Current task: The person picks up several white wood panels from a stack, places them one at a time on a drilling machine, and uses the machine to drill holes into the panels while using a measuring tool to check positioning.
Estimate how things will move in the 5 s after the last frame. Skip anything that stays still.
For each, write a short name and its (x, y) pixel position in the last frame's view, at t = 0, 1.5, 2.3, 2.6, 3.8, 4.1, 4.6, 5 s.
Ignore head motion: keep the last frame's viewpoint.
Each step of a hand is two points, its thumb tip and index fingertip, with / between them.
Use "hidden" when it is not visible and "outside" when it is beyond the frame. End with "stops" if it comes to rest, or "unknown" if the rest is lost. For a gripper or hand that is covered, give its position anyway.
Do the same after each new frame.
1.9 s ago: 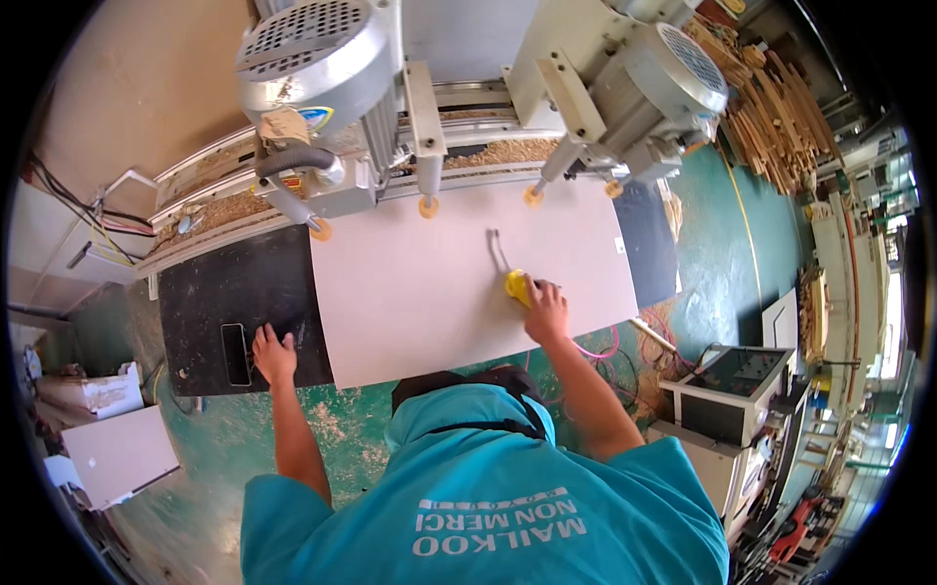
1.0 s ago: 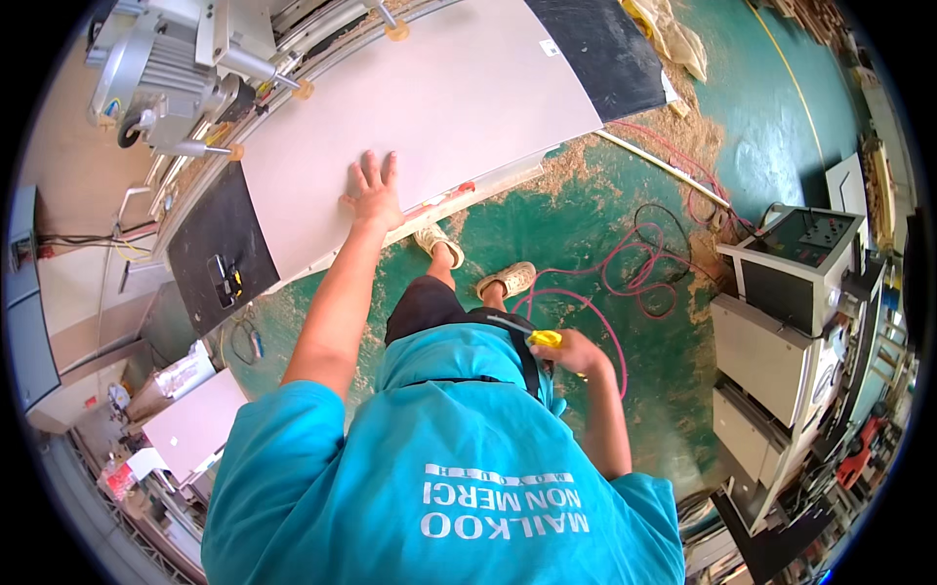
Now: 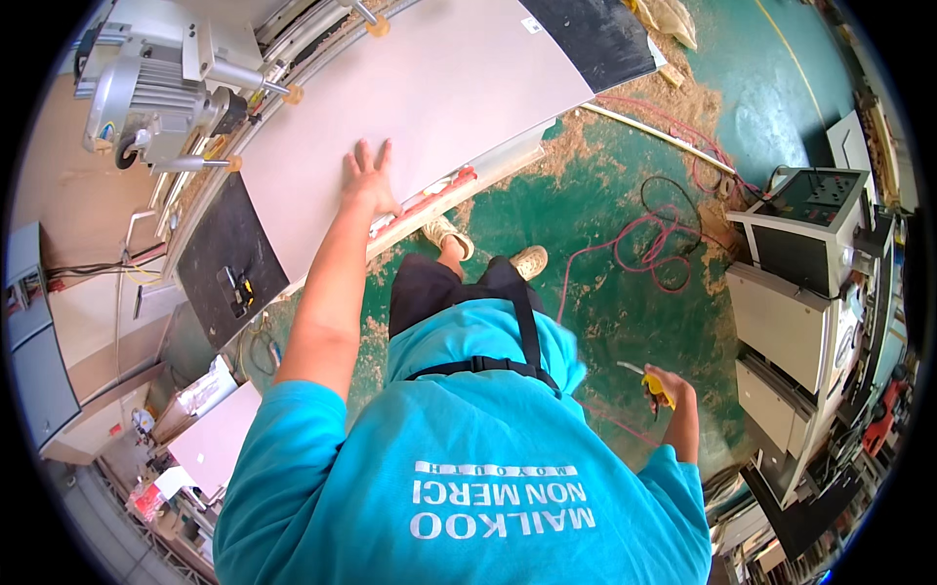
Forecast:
white wood panel with sticker: (398, 124) (398, 124) (398, 124) (398, 124) (417, 155) (417, 150) (358, 86) (319, 116)
yellow air blow gun: (653, 385) (559, 309) (551, 340) (702, 328) (662, 257) (660, 248) (744, 138) (575, 117)
left hand: (395, 211)/(387, 140) (399, 138)/(391, 102) (449, 91)/(439, 30) (378, 224)/(350, 189) (354, 307)/(342, 303) (406, 263)/(390, 231) (202, 226)/(207, 196) (200, 198)/(211, 174)
right hand: (648, 366)/(645, 388) (544, 317)/(556, 297) (530, 341)/(546, 335) (683, 306)/(693, 316) (639, 258)/(661, 247) (654, 249)/(655, 253) (683, 175)/(679, 164) (578, 122)/(587, 126)

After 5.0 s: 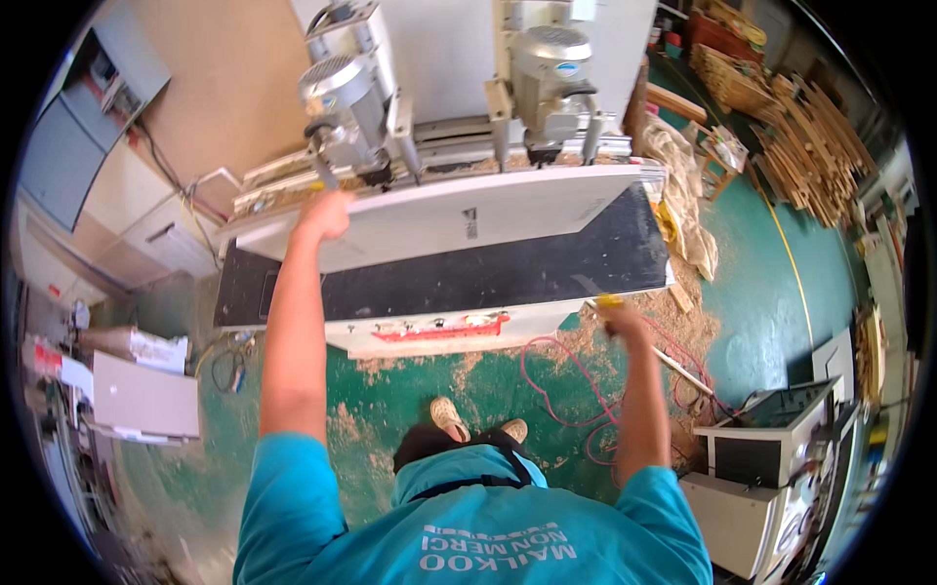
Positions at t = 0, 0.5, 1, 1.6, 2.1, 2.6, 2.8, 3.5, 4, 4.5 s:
white wood panel with sticker: (447, 216) (448, 290) (471, 300) (480, 323) (478, 336) (465, 539) outside outside outside outside
yellow air blow gun: (608, 304) (525, 421) (530, 372) (636, 229) stops
left hand: (357, 201)/(372, 194) (393, 351)/(425, 326) (426, 369)/(435, 349) (376, 362)/(378, 377) (423, 439)/(437, 437) (509, 559)/(510, 542) (537, 573)/(529, 555) outside outside outside
right hand: (608, 309)/(612, 315) (522, 426)/(522, 413) (532, 377)/(547, 372) (581, 226)/(580, 210) (546, 232)/(561, 227) (416, 428)/(410, 401) (395, 557)/(377, 541) outside outside outside

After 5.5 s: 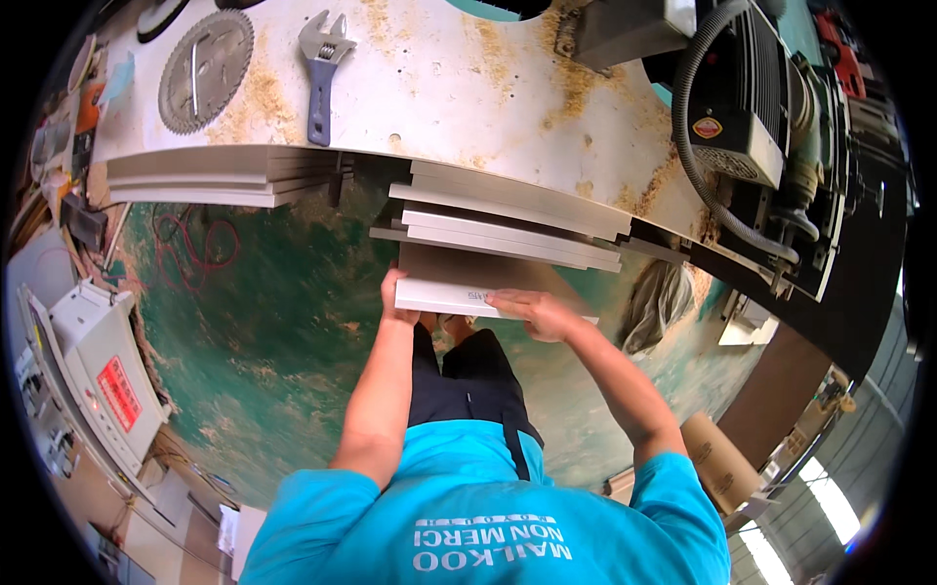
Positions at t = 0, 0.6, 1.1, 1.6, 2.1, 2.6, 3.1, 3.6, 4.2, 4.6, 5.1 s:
white wood panel with printed film: outside outside outside outside outside outside (376, 581) outside (137, 507) (97, 466) (94, 424)
left hand: (400, 266)/(413, 252) (434, 302)/(419, 292) (405, 442)/(400, 436) (464, 446)/(459, 441) (457, 554)/(452, 548) (433, 555)/(433, 543) (483, 549)/(472, 543) outside (191, 524)/(186, 515) (134, 480)/(131, 471) (128, 448)/(128, 440)
right hand: (529, 320)/(490, 299) (531, 326)/(515, 318) (498, 251)/(495, 203) (499, 226)/(503, 184) (407, 304)/(384, 285) (356, 537)/(355, 527) (217, 508)/(216, 488) (150, 479)/(155, 464) (79, 423)/(85, 409) (51, 403)/(57, 392) (61, 347)/(65, 338)

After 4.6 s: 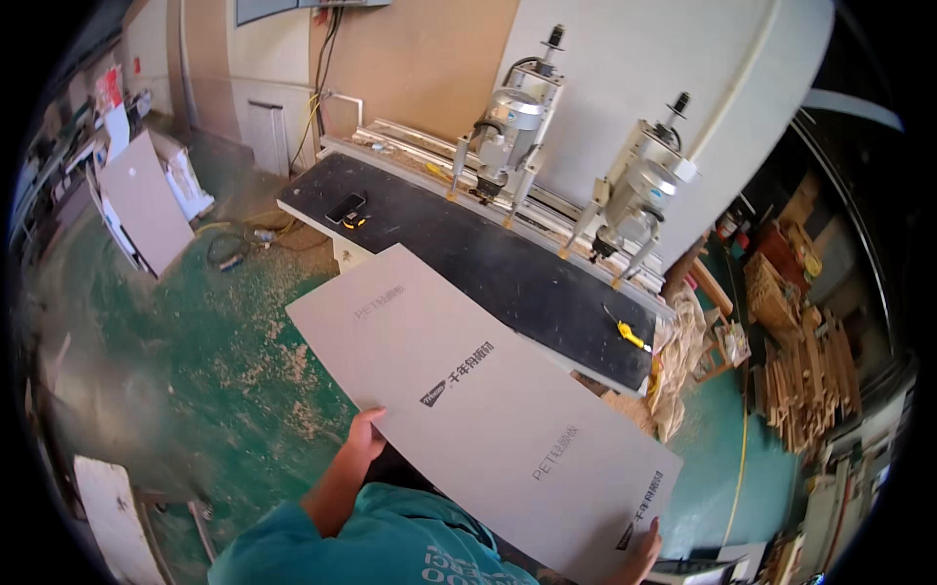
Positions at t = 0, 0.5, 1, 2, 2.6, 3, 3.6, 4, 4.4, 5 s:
yellow air blow gun: (628, 333) (628, 333) (622, 343) (620, 405) (500, 328) (478, 272) (621, 467) (594, 452) (525, 353) (363, 295)
white wood panel with printed film: (490, 409) (480, 325) (485, 311) (508, 324) (473, 298) (472, 300) (507, 322) (518, 311) (518, 311) (493, 304)
left hand: (384, 412)/(395, 402) (403, 352)/(409, 355) (427, 333)/(420, 339) (463, 355)/(458, 365) (350, 298)/(347, 309) (347, 300)/(352, 307) (415, 309)/(419, 317) (551, 415)/(548, 414) (528, 376)/(531, 362) (377, 284)/(365, 287)
right hand: (651, 526)/(636, 522) (606, 422)/(603, 423) (631, 348)/(632, 330) (621, 397)/(618, 403) (501, 324)/(508, 329) (469, 280)/(472, 286) (610, 462)/(605, 467) (590, 444)/(590, 445) (533, 348)/(549, 333) (507, 123)/(515, 103)

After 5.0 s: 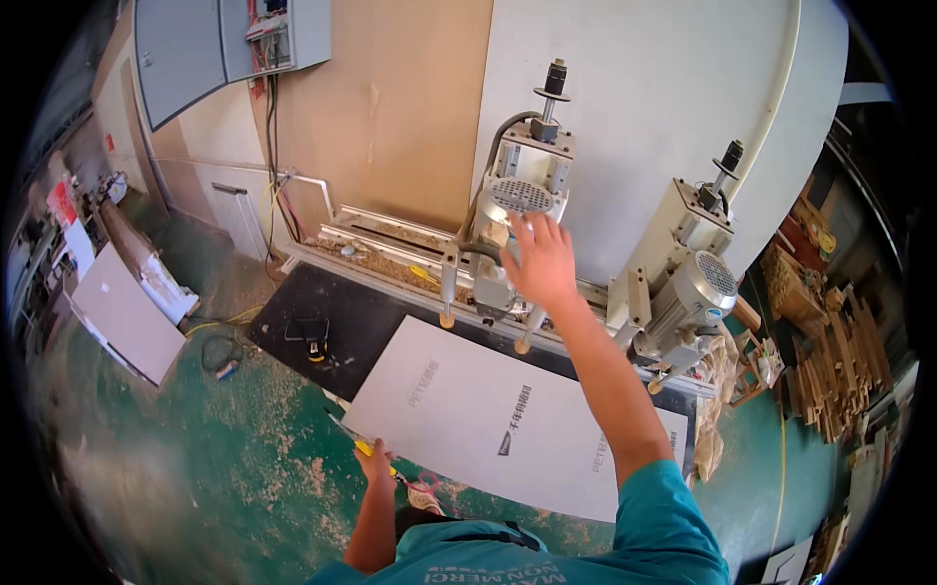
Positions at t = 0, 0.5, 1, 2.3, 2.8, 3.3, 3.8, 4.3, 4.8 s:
yellow air blow gun: (365, 448) (343, 445) (318, 476) (360, 502) (294, 509) (306, 514) (345, 557) outside outside
white wood panel with printed film: (512, 417) (522, 440) (504, 463) (487, 431) stops
small metal scraper blade: hidden hidden (647, 433) (547, 393) (392, 331) (391, 350) (389, 369) (350, 434) (357, 452)
left hand: (376, 438)/(364, 438) (363, 434)/(350, 438) (335, 461)/(331, 468) (374, 505)/(364, 507) (305, 506)/(302, 509) (315, 510)/(310, 512) (355, 549)/(350, 552) (396, 584)/outside outside
right hand: (505, 251)/(513, 217) (492, 331)/(494, 324) (651, 442)/(650, 444) (543, 389)/(547, 386) (393, 332)/(393, 329) (393, 379)/(393, 374) (387, 391)/(385, 390) (353, 442)/(351, 441) (363, 447)/(361, 449)

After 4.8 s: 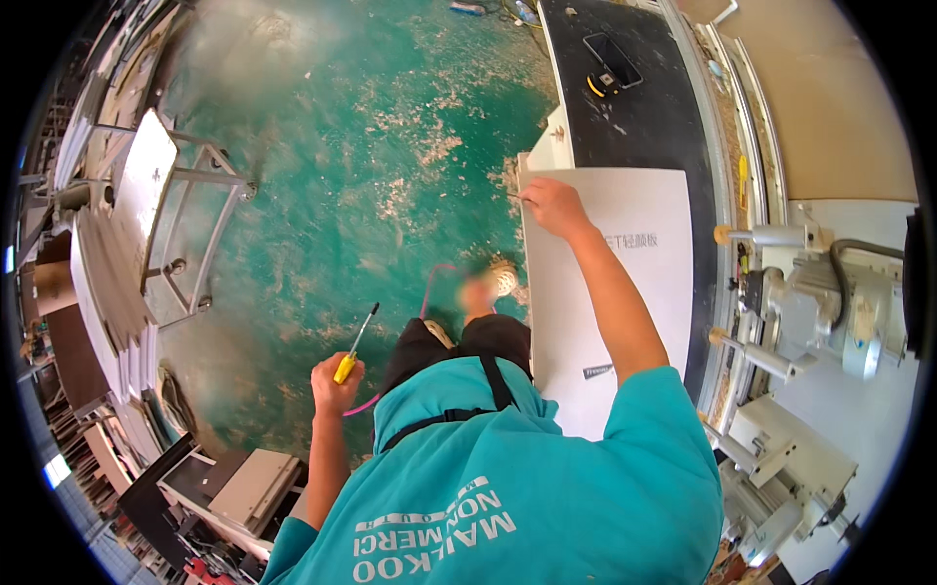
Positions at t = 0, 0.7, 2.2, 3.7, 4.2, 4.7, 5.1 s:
yellow air blow gun: (346, 367) (350, 435) (421, 532) (444, 558) (445, 548) (427, 550) (427, 555)
small metal scraper blade: (518, 197) (561, 363) hidden hidden (558, 503) hidden hidden
left hand: (360, 365)/(354, 363) (361, 434)/(356, 431) (432, 535)/(426, 532) (455, 559)/(445, 557) (455, 550)/(446, 548) (438, 552)/(429, 550) (437, 555)/(429, 555)
right hand: (530, 202)/(525, 200) (568, 384)/(567, 381) (553, 539)/(554, 538) (617, 493)/(618, 491) (547, 509)/(547, 506) (553, 476)/(553, 468) (528, 516)/(526, 514)

